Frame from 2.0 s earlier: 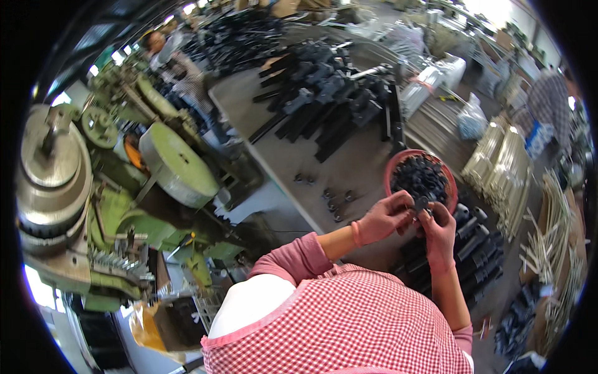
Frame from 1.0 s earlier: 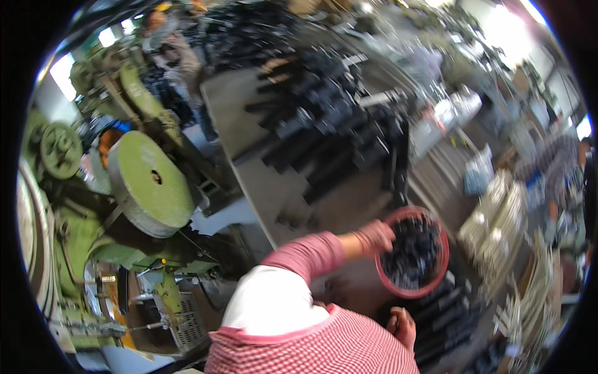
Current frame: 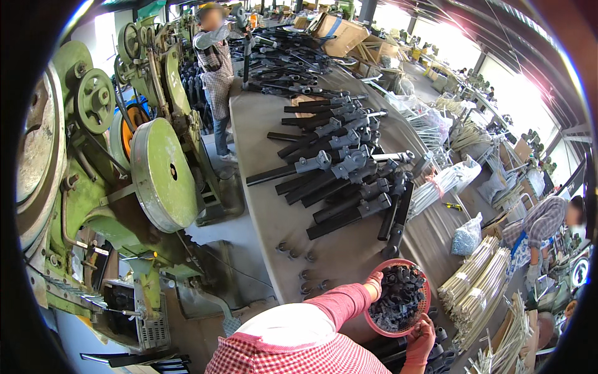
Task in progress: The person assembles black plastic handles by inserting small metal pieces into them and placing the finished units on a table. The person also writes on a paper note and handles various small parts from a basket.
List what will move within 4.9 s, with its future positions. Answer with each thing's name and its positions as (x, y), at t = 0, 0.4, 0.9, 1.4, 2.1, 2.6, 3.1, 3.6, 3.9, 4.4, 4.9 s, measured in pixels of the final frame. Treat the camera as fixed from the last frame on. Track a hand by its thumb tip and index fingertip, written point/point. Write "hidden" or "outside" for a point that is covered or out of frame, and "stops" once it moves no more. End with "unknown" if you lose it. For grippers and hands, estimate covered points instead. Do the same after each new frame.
small dark plastic clip: hidden hidden hidden (389, 292) (403, 303) (393, 319) (382, 321) (386, 331) (395, 325) (390, 330) (349, 324)
small metal springs: hidden hidden hidden hidden hidden (394, 325) (381, 332) (391, 336) (390, 338) (389, 341) (387, 346)
left hand: (372, 294)/(373, 290) (380, 294)/(380, 288) (396, 287)/(389, 286) (395, 287)/(390, 296) (409, 310)/(406, 307) (393, 327)/(392, 325) (384, 329)/(380, 330) (386, 338)/(382, 331) (391, 333)/(390, 337) (381, 334)/(387, 331) (340, 325)/(345, 319)
right hand: (425, 322)/(424, 314) (414, 336)/(413, 331) (404, 332)/(399, 330) (417, 327)/(410, 331) (414, 315)/(414, 312) (403, 325)/(399, 324) (384, 336)/(379, 335) (395, 333)/(394, 333) (405, 333)/(403, 328) (386, 343)/(391, 334) (343, 334)/(350, 327)

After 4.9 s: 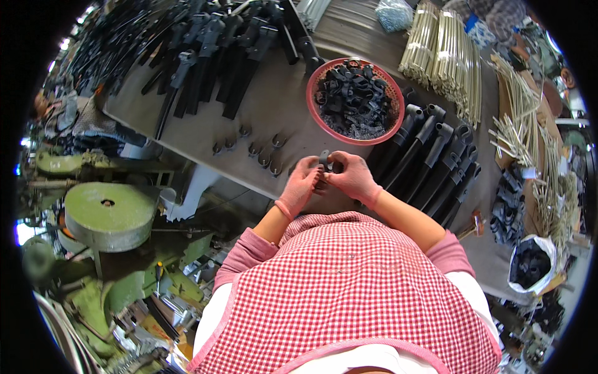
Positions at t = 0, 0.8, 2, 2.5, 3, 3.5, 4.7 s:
small dark plastic clip: hidden (371, 110) (406, 149) (400, 143) (396, 157) (377, 184) hidden
small metal springs: (375, 156) (386, 163) (404, 162) (409, 155) (400, 160) (378, 187) (382, 179)
left hand: (316, 167)/(317, 158) (367, 122)/(368, 122) (400, 156)/(401, 156) (397, 149)/(398, 147) (385, 161)/(395, 162) (365, 183)/(362, 184) (329, 117)/(336, 113)
right hand: (326, 175)/(329, 162) (389, 157)/(386, 166) (402, 168)/(404, 162) (418, 160)/(415, 154) (408, 168)/(407, 160) (377, 180)/(372, 176) (391, 176)/(386, 174)

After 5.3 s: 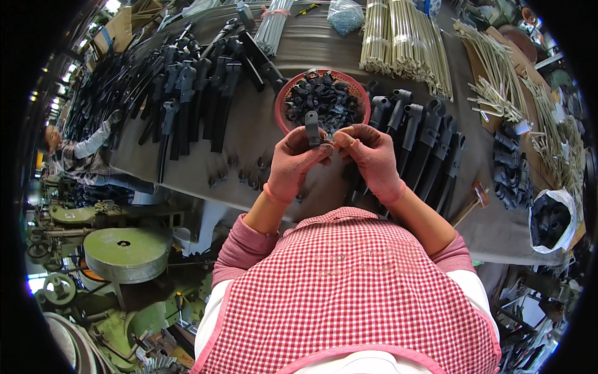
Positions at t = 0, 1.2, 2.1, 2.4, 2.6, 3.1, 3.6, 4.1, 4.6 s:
small dark plastic clip: (312, 126) (302, 141) (315, 166) (323, 180) (322, 181) stops
small dark plastic clip: hidden hidden hidden hidden hidden (320, 102) (373, 146) (459, 188) (399, 134)
black tube handle with gray head: (423, 140) (423, 140) (423, 140) (423, 140) (423, 140) (423, 140) (423, 140) (426, 143) (383, 231)
small metal springs: (330, 139) (326, 154) (321, 173) (328, 158) (332, 148) (344, 122) hidden hidden hidden
left hand: (323, 145)/(324, 134) (313, 155)/(316, 148) (310, 174)/(315, 167) (307, 139)/(309, 129) (316, 118)/(321, 115) (312, 110)/(317, 107) (365, 152)/(369, 149) (420, 172)/(407, 147) (370, 252)/(358, 224)
right hand: (343, 135)/(337, 137) (333, 167)/(330, 160) (318, 186)/(318, 172) (323, 188)/(329, 182) (324, 190)/(325, 180) (350, 126)/(347, 122) (368, 167)/(374, 152) (455, 198)/(456, 187) (416, 129)/(399, 120)

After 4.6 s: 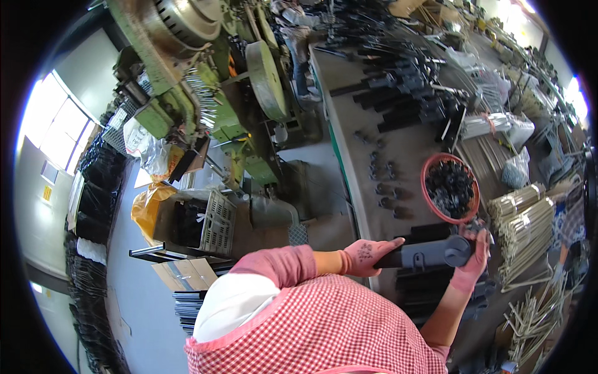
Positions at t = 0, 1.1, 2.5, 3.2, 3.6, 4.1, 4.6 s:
small dark plastic clip: (475, 227) (230, 165) (219, 166) (289, 139) hidden hidden hidden
black tube handle with gray head: (411, 255) (230, 181) (214, 189) (274, 168) (332, 133) (411, 118) (411, 118)
black tube handle with gray head: (461, 258) (461, 258) (461, 258) (461, 258) (461, 258) (461, 258) (444, 231)
left hand: (379, 266)/(401, 240) (229, 194)/(216, 171) (217, 189)/(206, 180) (242, 207)/(241, 198) (275, 195)/(272, 187) (275, 194)/(277, 191) (333, 181)/(338, 180)
right hand: (484, 234)/(482, 222) (234, 165)/(238, 167) (219, 163)/(224, 167) (294, 129)/(291, 132) (321, 119)/(324, 119) (414, 204)/(429, 201) (411, 232)/(421, 238)

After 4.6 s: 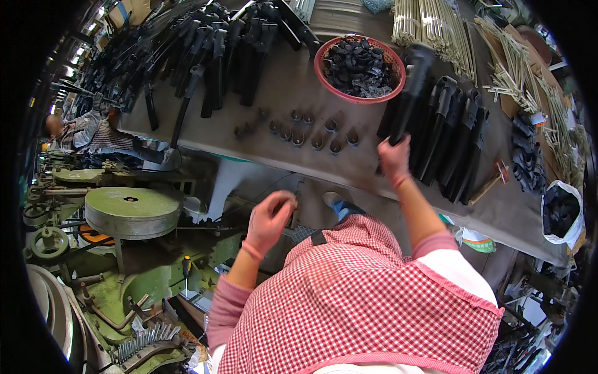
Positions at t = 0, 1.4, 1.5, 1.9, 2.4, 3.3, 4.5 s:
small dark plastic clip: (353, 137) (211, 289) (209, 307) (204, 325) (210, 320) (210, 297) hidden
black tube handle with gray head: (406, 108) (234, 289) (233, 304) (233, 319) (238, 309) (235, 292) (182, 120)
left hand: (290, 204)/(291, 197) (237, 288)/(223, 293) (235, 303)/(222, 310) (226, 324)/(218, 333) (232, 318)/(227, 321) (255, 339)/(250, 329) (274, 267)/(270, 263)
right hand: (383, 140)/(393, 133) (216, 275)/(221, 270) (212, 292)/(217, 289) (205, 312)/(204, 310) (213, 307)/(215, 305) (213, 284)/(218, 281) (367, 121)/(374, 112)

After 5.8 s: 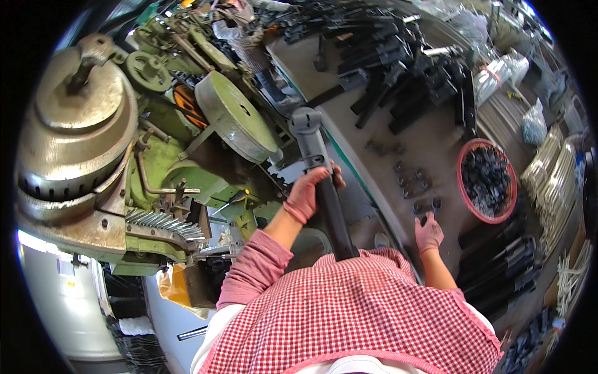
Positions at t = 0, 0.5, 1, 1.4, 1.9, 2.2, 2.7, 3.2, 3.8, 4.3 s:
small dark plastic clip: (423, 221) (431, 225) (437, 227) (412, 213) (280, 228) (247, 243) (216, 248) (223, 249) (224, 251) (257, 236)
black tube handle with gray head: (327, 196) (299, 194) (287, 232) (287, 237) (274, 250) (256, 264) (227, 270) (234, 271) (238, 275) (253, 264)
left hand: (326, 172)/(333, 162) (312, 203)/(287, 168) (300, 239)/(281, 209) (299, 242)/(278, 214) (286, 254)/(263, 233) (269, 266)/(247, 252) (234, 270)/(212, 263) (242, 268)/(232, 264) (242, 264)/(233, 257) (255, 297)/(257, 283)
right hand: (418, 220)/(429, 215) (427, 228)/(435, 225) (430, 232)/(441, 228) (409, 216)/(411, 208) (296, 224)/(294, 218) (260, 235)/(265, 237) (224, 242)/(224, 241) (231, 242)/(237, 243) (229, 242)/(234, 243) (266, 233)/(269, 238)

